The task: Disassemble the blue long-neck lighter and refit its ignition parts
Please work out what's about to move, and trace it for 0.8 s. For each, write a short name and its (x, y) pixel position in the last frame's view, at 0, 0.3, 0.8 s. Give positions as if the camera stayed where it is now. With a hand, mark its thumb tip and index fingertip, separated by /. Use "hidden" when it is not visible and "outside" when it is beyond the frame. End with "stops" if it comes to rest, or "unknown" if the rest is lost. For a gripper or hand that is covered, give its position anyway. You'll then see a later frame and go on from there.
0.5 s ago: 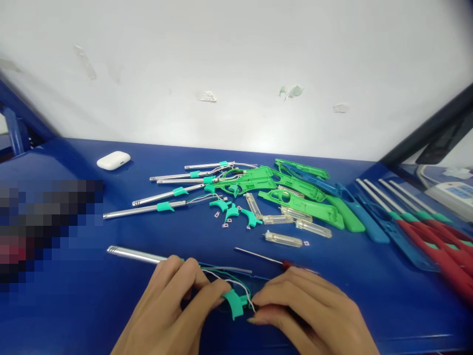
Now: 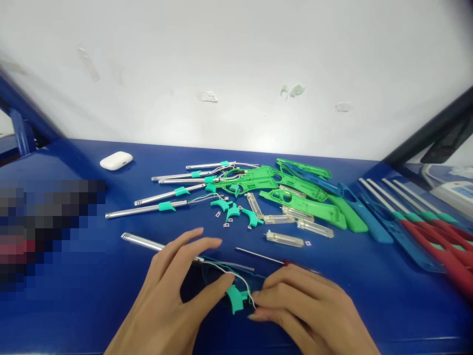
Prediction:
metal nozzle tube with teal collar: (155, 247) (151, 261) (149, 268)

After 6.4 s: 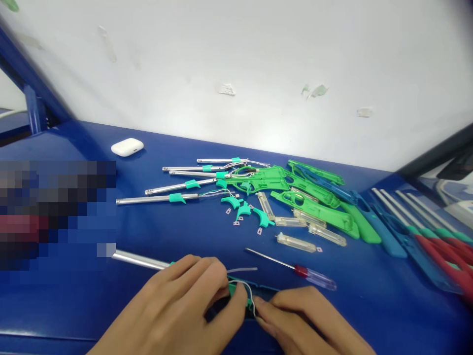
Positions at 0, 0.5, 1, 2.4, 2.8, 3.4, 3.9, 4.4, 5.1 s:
open blue lighter casing half: (259, 296) (258, 297) (252, 300) (243, 314) (243, 316) (242, 320) (246, 319) (262, 309) (260, 306)
metal nozzle tube with teal collar: (155, 264) (149, 263) (131, 264) (135, 269) (138, 270) (146, 276) (119, 271) (97, 269) (148, 274)
teal trigger with igniter: (236, 294) (238, 302) (235, 300) (234, 304) (234, 307) (234, 313) (236, 313) (238, 305) (238, 305)
left hand: (204, 300)/(239, 293) (219, 306)/(238, 297) (215, 277)/(225, 280) (208, 273)/(223, 290) (206, 281)/(220, 286) (181, 285)/(195, 291) (170, 294)/(227, 292) (192, 276)/(219, 264) (249, 193)/(247, 184)

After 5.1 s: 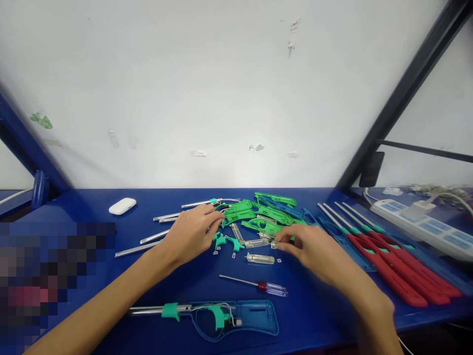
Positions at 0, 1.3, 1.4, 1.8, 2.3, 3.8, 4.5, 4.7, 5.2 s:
clear gas tank: (279, 245) (270, 236) (270, 236) (274, 227) (290, 216) (290, 247) (243, 251) (233, 253) (208, 266)
small metal valve lever: (279, 260) (279, 260) (279, 260) (279, 260) (279, 260) (282, 261) (218, 255) (208, 263) (198, 273)
left hand: (223, 226)/(221, 220) (205, 225)/(201, 220) (206, 227)/(201, 222) (207, 220)/(203, 217) (201, 208)/(205, 210) (213, 228)/(216, 232) (220, 262)/(226, 257) (205, 262)/(213, 267) (194, 270)/(198, 285)
right hand: (279, 242)/(276, 244) (277, 233)/(273, 236) (274, 235)/(270, 232) (277, 230)/(276, 233) (286, 216)/(286, 218) (277, 256)/(292, 267) (213, 244)/(216, 258) (204, 257)/(207, 265) (212, 268)/(189, 262)

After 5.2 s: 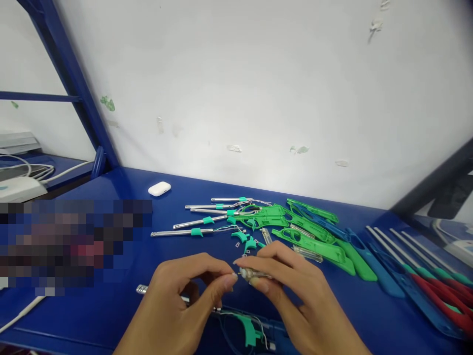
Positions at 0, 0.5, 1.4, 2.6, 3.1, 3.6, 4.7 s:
open blue lighter casing half: (269, 333) (269, 333) (269, 333) (269, 333) (274, 345) (278, 336) (277, 337)
metal nozzle tube with teal collar: (144, 290) (144, 290) (144, 290) (144, 290) (173, 298) (176, 296) (174, 300)
clear gas tank: (255, 274) (256, 284) (257, 282) (296, 304) (292, 334) (295, 315) (287, 317)
small metal valve lever: (236, 276) (237, 279) (237, 282) (285, 310) (280, 347) (277, 316) (269, 317)
left hand: (234, 273)/(236, 289) (230, 279)/(238, 291) (210, 282)/(233, 293) (238, 293)/(258, 300) (252, 305)/(261, 329) (253, 303)/(267, 316) (253, 307)/(269, 319)
right hand: (253, 275)/(230, 262) (259, 285)/(232, 267) (259, 287)/(228, 276) (280, 316)/(274, 294) (283, 314)/(270, 324) (292, 316)/(285, 313) (280, 319)/(275, 317)

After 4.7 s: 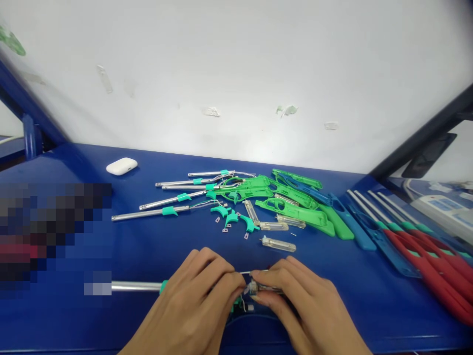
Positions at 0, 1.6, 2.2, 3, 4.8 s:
left hand: (228, 285)/(247, 293) (226, 293)/(242, 289) (220, 287)/(244, 288) (219, 293)/(242, 291) unknown
right hand: (258, 291)/(254, 289) (267, 296)/(257, 280) (270, 286)/(260, 286) (265, 284)/(257, 285) (316, 264)/(300, 253)

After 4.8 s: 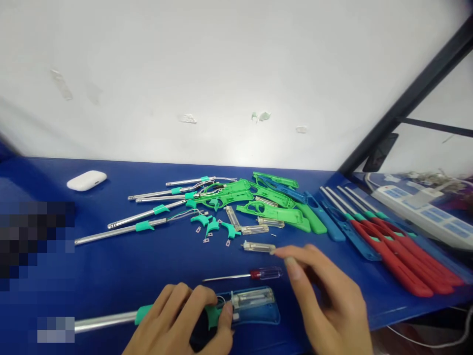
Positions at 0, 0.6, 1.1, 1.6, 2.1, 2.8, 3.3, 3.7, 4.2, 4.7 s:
metal nozzle tube with teal collar: (122, 231) (122, 231) (122, 231) (120, 231) (118, 245) (118, 244) (113, 249) (113, 252) (111, 255) (96, 261)
blue lighter casing cover: (285, 190) (285, 190) (285, 190) (285, 190) (285, 190) (285, 190) (285, 190) (285, 190) (289, 193) (297, 219)
right hand: (291, 265)/(276, 257) (324, 195)/(319, 191) (291, 211)/(287, 203) (288, 219)/(284, 212) (287, 219)/(286, 213) (324, 194)/(317, 190) (311, 204)/(307, 204) (313, 210)/(308, 209) (289, 198)/(287, 188) (331, 239)/(309, 219)

